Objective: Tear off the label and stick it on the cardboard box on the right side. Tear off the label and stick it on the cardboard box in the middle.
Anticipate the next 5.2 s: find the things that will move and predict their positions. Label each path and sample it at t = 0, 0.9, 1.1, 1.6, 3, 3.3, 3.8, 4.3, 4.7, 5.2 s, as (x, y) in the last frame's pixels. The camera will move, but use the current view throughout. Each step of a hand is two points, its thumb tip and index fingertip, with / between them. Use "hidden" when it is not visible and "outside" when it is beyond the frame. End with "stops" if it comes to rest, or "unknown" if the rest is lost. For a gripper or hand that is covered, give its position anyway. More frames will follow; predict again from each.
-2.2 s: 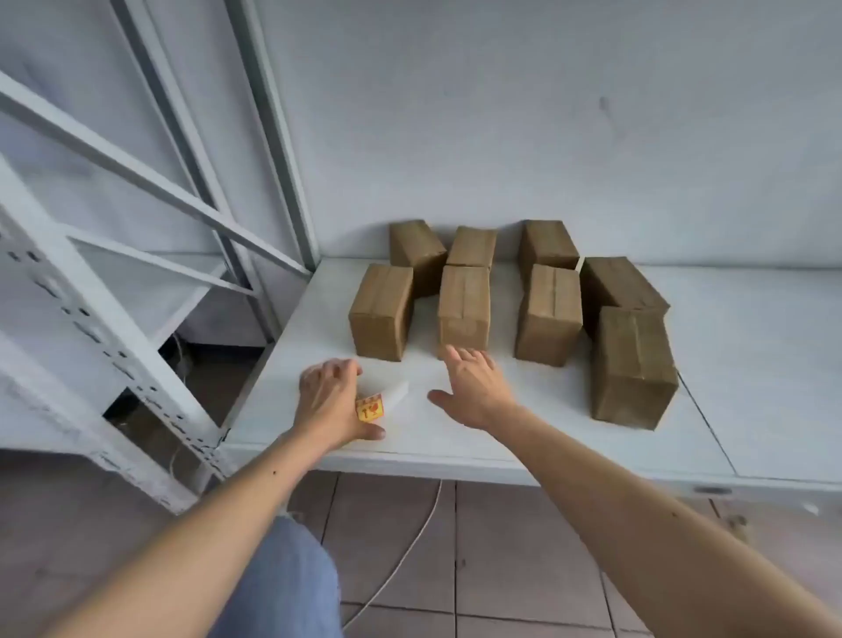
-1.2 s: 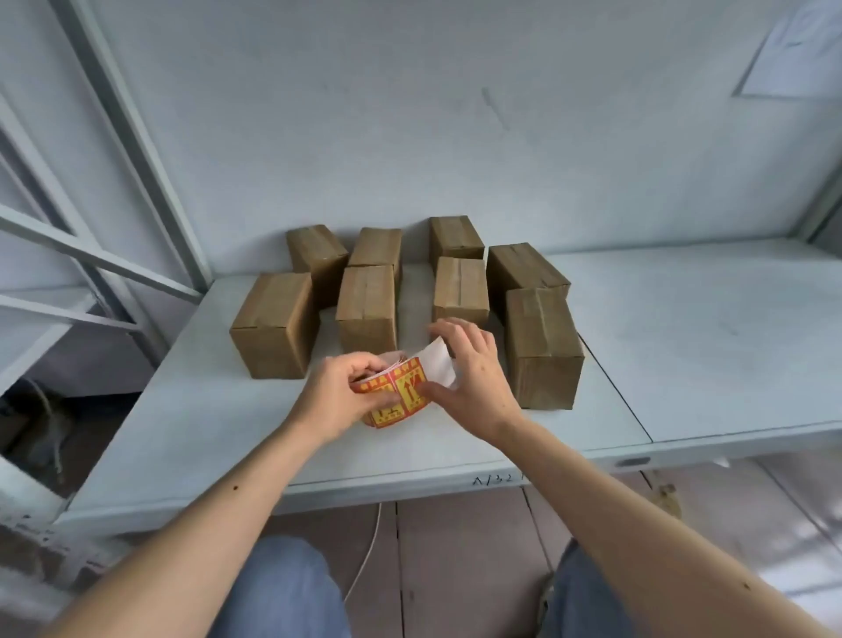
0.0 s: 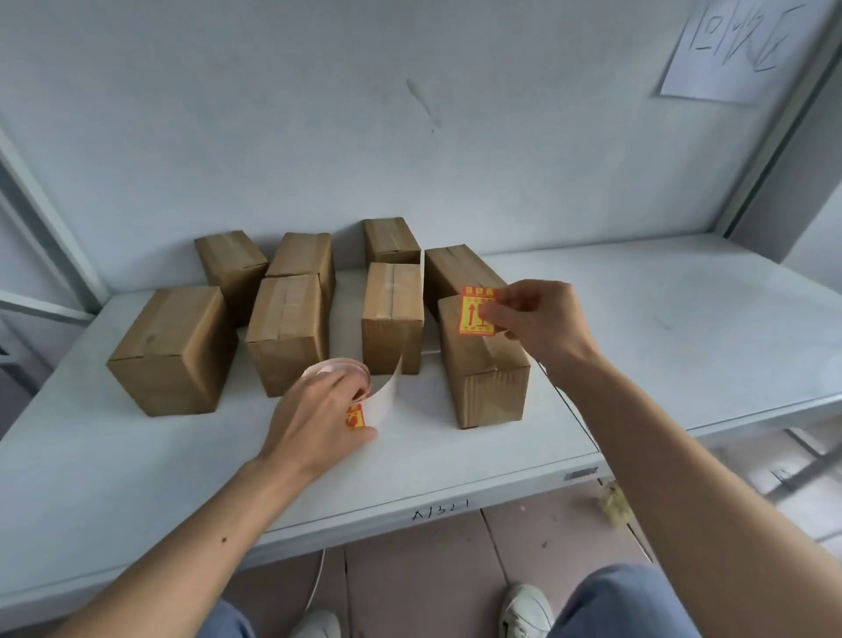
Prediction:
roll of red and yellow labels: (339, 392) (336, 383) (336, 383) (336, 383) (355, 405) (341, 397) (333, 410) (325, 406) (318, 413) (311, 399)
yellow fragile label: (355, 416) (356, 436) (356, 436) (356, 436) (358, 411) (340, 434) (345, 407) (355, 393) (364, 381) (384, 326)
left hand: (370, 427)/(365, 395) (491, 373)/(455, 305) (492, 373)/(456, 304) (493, 373)/(463, 309) (390, 446)/(379, 381) (314, 419)/(356, 381) (342, 419)/(341, 379) (320, 425)/(322, 409) (358, 355)/(348, 388) (373, 308)/(365, 312)
right hand: (482, 310)/(491, 304) (485, 312)/(499, 303) (483, 314)/(496, 305) (477, 316)/(501, 290) (435, 373)/(421, 362) (377, 441)/(384, 435) (333, 426)/(353, 392) (359, 421)/(360, 422) (383, 383)/(381, 392) (393, 298)/(392, 290)

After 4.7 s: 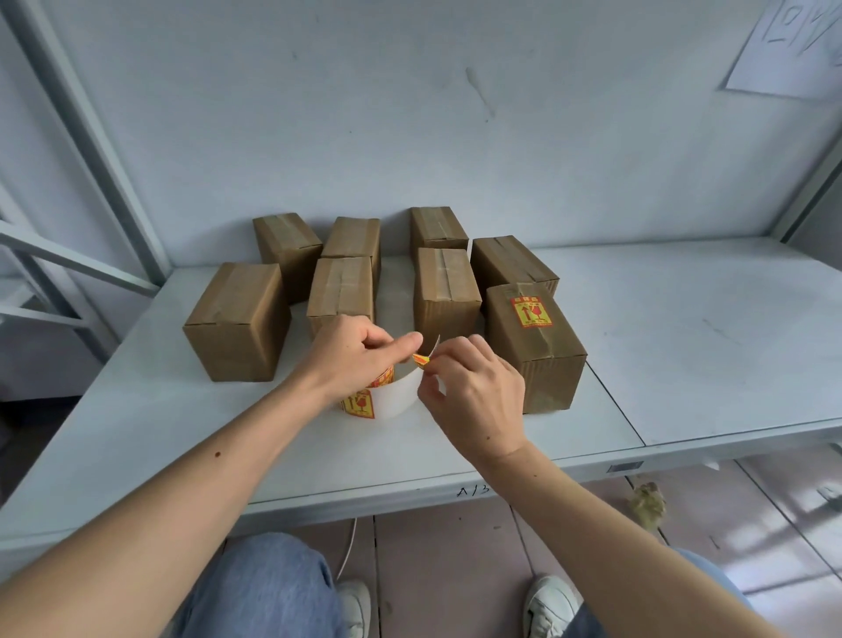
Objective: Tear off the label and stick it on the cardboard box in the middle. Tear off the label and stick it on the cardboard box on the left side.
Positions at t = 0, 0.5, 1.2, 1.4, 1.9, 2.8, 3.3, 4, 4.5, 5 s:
roll of red and yellow labels: (372, 388) (364, 375) (364, 375) (364, 375) (364, 375) (364, 375) (364, 375) (364, 375) (357, 378) (367, 384)
yellow fragile label: (421, 359) (442, 310) (458, 267) (458, 268) (453, 276) (452, 279) (451, 278) (450, 271) stops
yellow fragile label: (358, 403) (356, 404) (356, 404) (356, 404) (356, 404) (356, 404) (356, 404) (356, 404) (342, 409) (380, 392)
left hand: (419, 333)/(406, 364) (432, 290)/(423, 294) (454, 260)/(433, 232) (440, 317)/(415, 254) (443, 321)/(420, 265) (460, 284)/(432, 289) (452, 281)/(433, 289) (431, 262)/(414, 279) (343, 422)/(363, 372) (355, 385)/(372, 364)
right hand: (439, 362)/(436, 371) (452, 281)/(450, 274) (454, 249)/(459, 260) (459, 254)/(467, 262) (447, 264)/(465, 264) (443, 267)/(462, 260) (445, 268)/(469, 264) (457, 260)/(457, 264) (395, 398)/(398, 392) (387, 390)/(399, 374)

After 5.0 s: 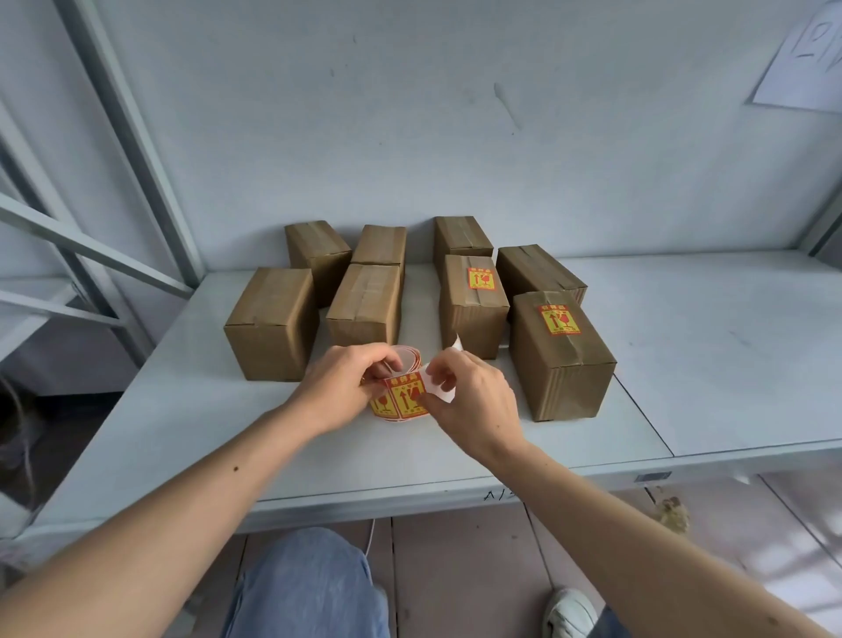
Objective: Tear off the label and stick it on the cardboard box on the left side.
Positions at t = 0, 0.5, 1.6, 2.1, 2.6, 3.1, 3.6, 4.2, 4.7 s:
yellow fragile label: (410, 395) (415, 395) (381, 280) (371, 292) stops
yellow fragile label: (383, 401) (388, 401) (365, 410) stops
left hand: (386, 387)/(403, 367) (392, 386)/(408, 366) (371, 333)/(331, 280) (394, 331)/(343, 294) (394, 319)/(344, 293) (396, 318)/(352, 305) stops
right hand: (419, 393)/(431, 377) (420, 381)/(426, 377) (388, 265)/(397, 268) (372, 279)/(382, 279) (366, 281)/(378, 275) (368, 272)/(374, 270) (372, 272)/(378, 272) (373, 275)/(401, 263) (360, 287)/(403, 273)

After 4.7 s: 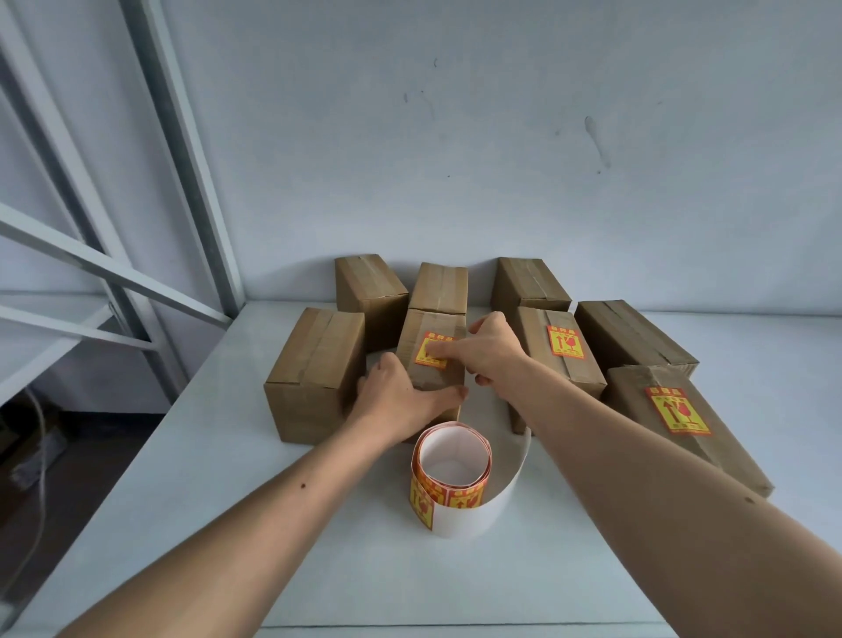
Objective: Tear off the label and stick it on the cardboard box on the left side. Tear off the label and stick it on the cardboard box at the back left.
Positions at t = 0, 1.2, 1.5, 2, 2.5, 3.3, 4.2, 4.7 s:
yellow fragile label: (421, 504) (442, 494) (460, 491) (463, 498) (462, 503) (470, 453) (321, 333) (321, 339)
left hand: (470, 388)/(404, 362) (419, 466)/(427, 458) (442, 473)/(439, 466) (443, 481)/(449, 483) (442, 481)/(442, 478) (429, 488)/(436, 457) (356, 390)/(287, 343) (359, 392)/(289, 342)
right hand: (421, 341)/(469, 326) (485, 473)/(490, 453) (465, 489)/(487, 466) (460, 489)/(469, 463) (466, 496)/(479, 490) (482, 442)/(498, 435) (326, 332)/(340, 317) (329, 336)/(339, 317)

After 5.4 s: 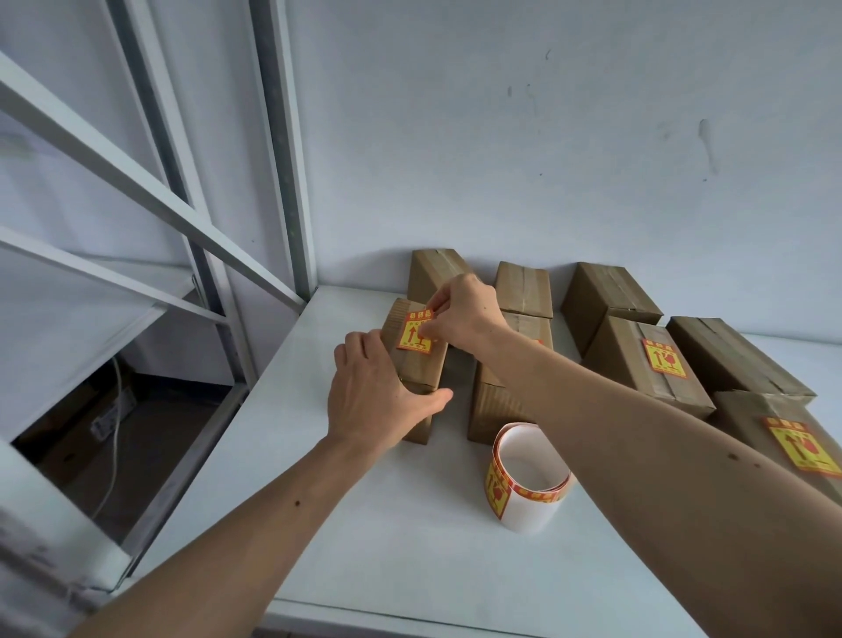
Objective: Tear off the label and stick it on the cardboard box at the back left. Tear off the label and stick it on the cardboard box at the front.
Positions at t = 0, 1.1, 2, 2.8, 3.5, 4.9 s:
roll of red and yellow labels: (529, 476) (529, 476) (529, 476) (529, 476) (514, 467) (547, 437)
yellow fragile label: (418, 332) (415, 336) (373, 281) stops
yellow fragile label: (497, 491) (497, 491) (497, 491) (497, 491) (488, 473) (579, 412)
small brown cardboard box: (414, 366) (412, 366) (372, 309) stops
small brown cardboard box: (437, 271) (437, 271) (442, 298) (425, 401) (427, 420) (419, 432)
left hand: (452, 391)/(383, 331) (447, 392)/(378, 332) (414, 314)/(341, 287) (372, 428)/(342, 384) (446, 440)/(434, 395) (595, 436)/(586, 383)
right hand: (417, 330)/(428, 311) (414, 313)/(445, 311) (431, 297)/(474, 270) (377, 410)/(446, 362) (529, 484)/(513, 471) (605, 392)/(613, 392)

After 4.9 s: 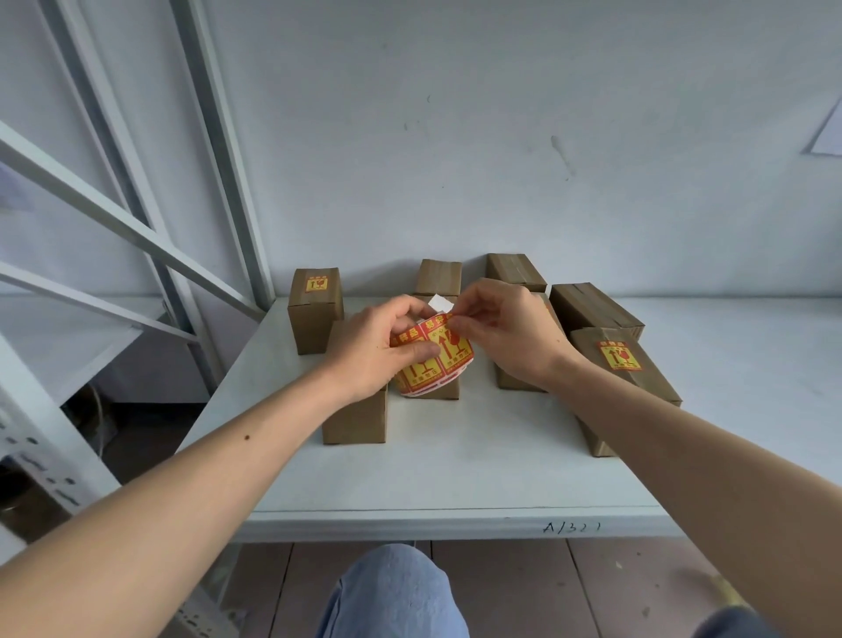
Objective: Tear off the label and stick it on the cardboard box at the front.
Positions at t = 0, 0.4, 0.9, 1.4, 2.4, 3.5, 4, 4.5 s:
roll of red and yellow labels: (426, 360) (428, 370) (436, 418) (427, 418) stops
yellow fragile label: (447, 342) (473, 313) (384, 323) (359, 337) (363, 346) (361, 349) stops
left hand: (443, 346)/(437, 316) (444, 362)/(448, 332) (442, 441)/(449, 407) (364, 387)/(334, 322) (365, 384)/(338, 327) (366, 374)/(340, 329) (352, 345)/(336, 329) (348, 344)/(335, 329)
right hand: (451, 320)/(455, 319) (484, 298)/(489, 301) (392, 314)/(401, 299) (359, 321)/(368, 321) (358, 332)/(365, 330) (357, 333)/(363, 330) (355, 334)/(368, 329) (355, 343)/(384, 336)

